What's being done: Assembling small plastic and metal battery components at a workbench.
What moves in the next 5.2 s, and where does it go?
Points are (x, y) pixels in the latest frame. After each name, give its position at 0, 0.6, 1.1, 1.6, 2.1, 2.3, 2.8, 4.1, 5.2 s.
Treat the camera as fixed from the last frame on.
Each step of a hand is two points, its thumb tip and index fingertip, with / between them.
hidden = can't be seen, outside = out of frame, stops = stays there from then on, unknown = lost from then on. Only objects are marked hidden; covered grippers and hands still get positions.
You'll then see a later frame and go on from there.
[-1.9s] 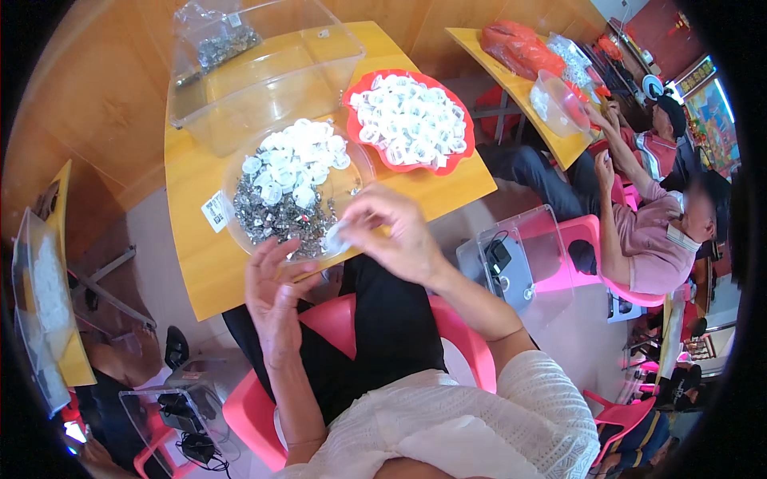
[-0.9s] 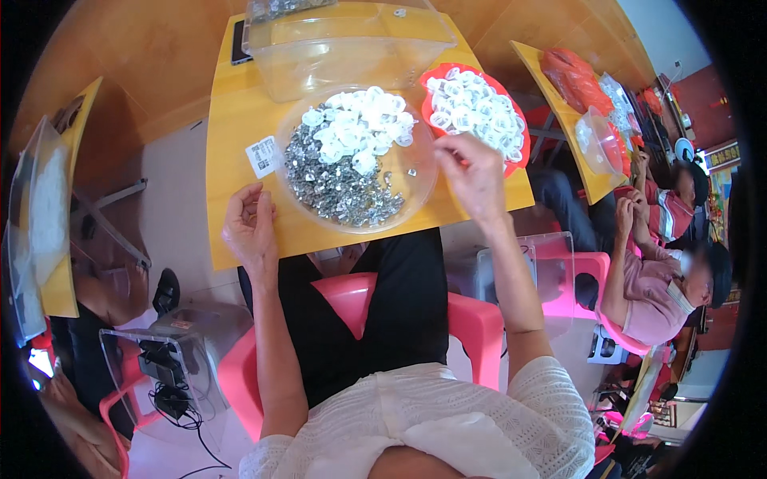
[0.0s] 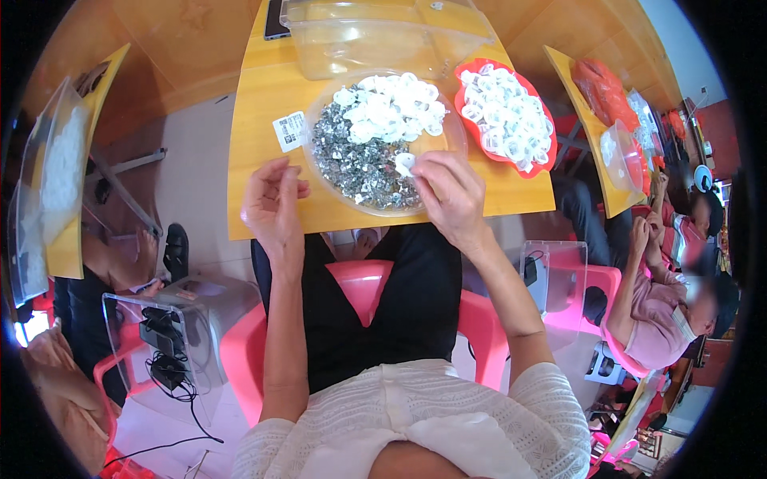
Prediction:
white round plastic cap: (405, 164) (385, 205) (393, 223) (373, 224) (367, 226) (368, 228) (396, 225) (400, 218) (408, 228)
small metal contact clip: (441, 162) (441, 162) (441, 162) (441, 162) (439, 158) (437, 160) (399, 231) hidden hidden
left hand: (294, 171)/(291, 159) (378, 211)/(381, 185) (381, 226)/(379, 204) (362, 233)/(368, 201) (350, 241)/(363, 204) (353, 244)/(362, 204) (385, 235)/(389, 206) (398, 238)/(394, 202) (401, 245)/(401, 211)
right hand: (420, 177)/(422, 168) (402, 222)/(409, 197) (395, 236)/(398, 201) (459, 169)/(459, 156) (448, 159)/(447, 159) (447, 158)/(447, 157) (410, 239)/(411, 225) (413, 226)/(415, 222) (409, 232)/(413, 209)

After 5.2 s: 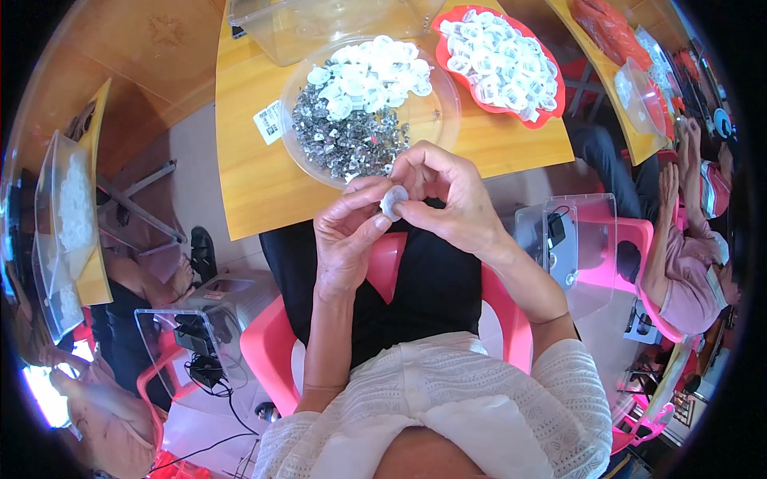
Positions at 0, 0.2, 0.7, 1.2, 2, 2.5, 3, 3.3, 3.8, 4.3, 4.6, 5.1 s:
white round plastic cap: (394, 202) (391, 200) (388, 199) (512, 41) hidden hidden hidden hidden hidden hidden hidden hidden
white round plastic cap: hidden hidden hidden hidden hidden hidden (413, 91) (411, 100) (388, 162) (398, 167) (371, 188) (362, 189)
left hand: (389, 223)/(383, 186) (390, 220)/(383, 189) (372, 213)/(357, 165) (261, 155)/(259, 149) (270, 159)/(266, 152) (269, 161)/(268, 155) (270, 160)/(268, 154) (258, 162)/(256, 155) (368, 166)/(368, 149) (377, 166)/(383, 147) (355, 189)/(363, 163) (342, 193)/(353, 167)
right hand: (397, 207)/(398, 181) (394, 207)/(393, 179) (400, 196)/(407, 185) (511, 43)/(518, 40) (465, 74)/(462, 69) (434, 101)/(428, 97) (418, 103)/(415, 83) (415, 115)/(413, 84) (396, 172)/(383, 138) (407, 163)/(402, 154) (422, 150)/(420, 134) (443, 107)/(441, 107)

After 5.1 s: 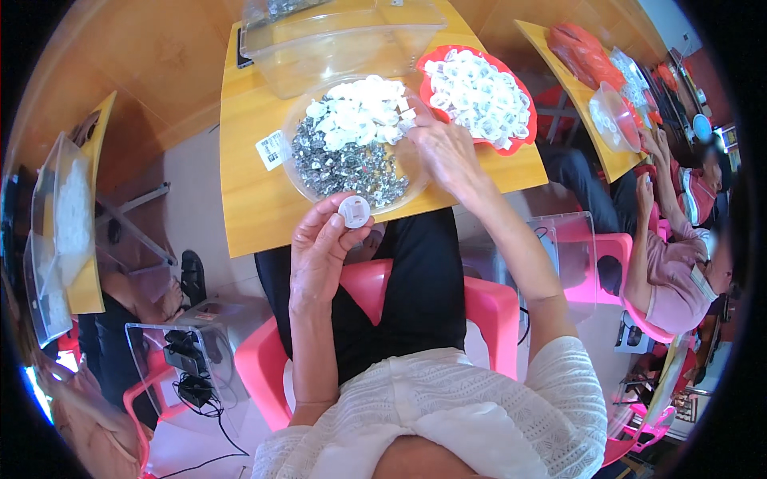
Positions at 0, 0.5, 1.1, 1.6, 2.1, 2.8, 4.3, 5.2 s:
white round plastic cap: (354, 212) (352, 213) (377, 203) (383, 194) (379, 203) (387, 204) (379, 206) (507, 66)
left hand: (336, 215)/(346, 193) (332, 216)/(343, 195) (363, 209)/(367, 187) (374, 210)/(368, 186) (366, 215)/(366, 190) (389, 225)/(383, 201) (368, 208)/(374, 194) (270, 180)/(266, 170)
right hand: (424, 140)/(422, 140) (416, 144)/(414, 141) (394, 209)/(397, 199) (391, 209)/(392, 199) (397, 210)/(400, 201) (395, 213)/(404, 206) (393, 203)/(390, 197) (513, 64)/(514, 62)

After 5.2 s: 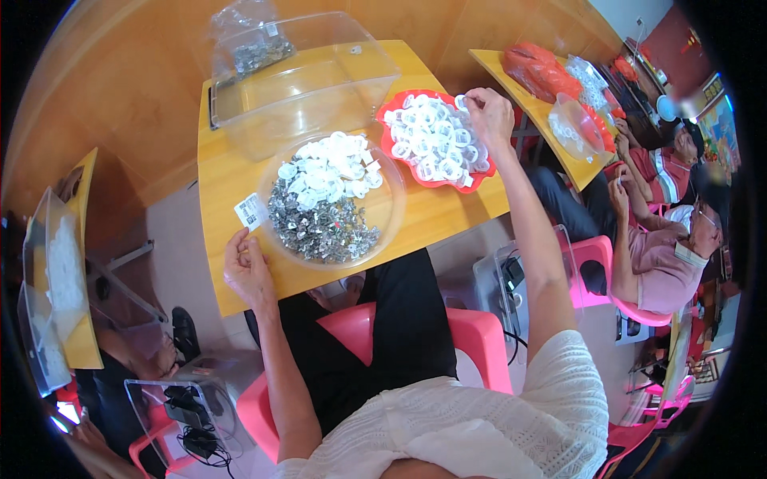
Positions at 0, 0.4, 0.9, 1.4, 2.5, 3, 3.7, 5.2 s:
left hand: (252, 240)/(247, 231) (251, 242)/(248, 234) (221, 349)/(244, 296) outside outside outside outside outside
right hand: (470, 100)/(470, 97) (460, 101)/(453, 96) (420, 184)/(420, 172) (382, 229)/(381, 222) (387, 223)/(388, 215) (398, 210)/(398, 202) (395, 212)/(395, 206) (393, 216)/(393, 210)

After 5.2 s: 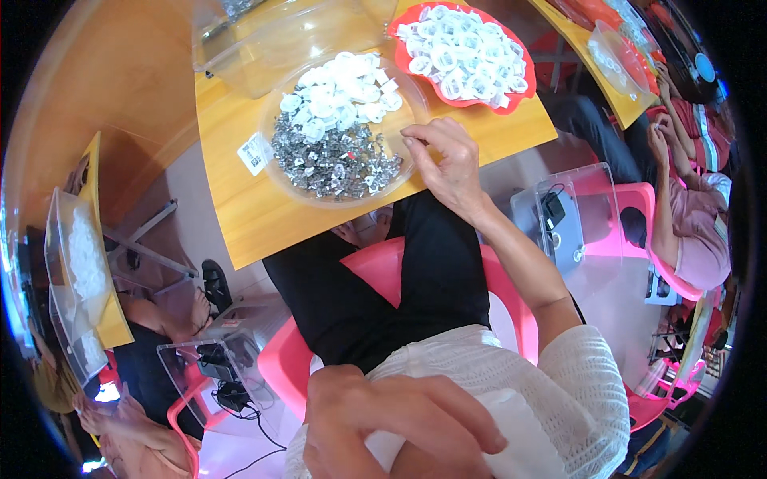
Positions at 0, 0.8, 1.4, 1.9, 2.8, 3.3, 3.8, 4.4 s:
white round plastic cap: hidden (313, 128) (315, 157) (341, 182) (345, 184) (330, 189) (351, 185) (347, 189)
small metal contact clip: hidden hidden hidden hidden hidden (335, 191) (364, 176) (351, 190)
left hand: outside (326, 135)/(308, 122) (296, 156)/(308, 140) (318, 187)/(331, 163) (325, 194)/(334, 167) (314, 198)/(316, 172) (335, 194)/(341, 169) unknown
right hand: (417, 142)/(416, 135) (417, 137)/(415, 130) (404, 134)/(399, 127) (386, 137)/(382, 134) (383, 135)/(375, 134) (347, 190)/(341, 183) (371, 172)/(365, 171) (362, 190)/(357, 181)

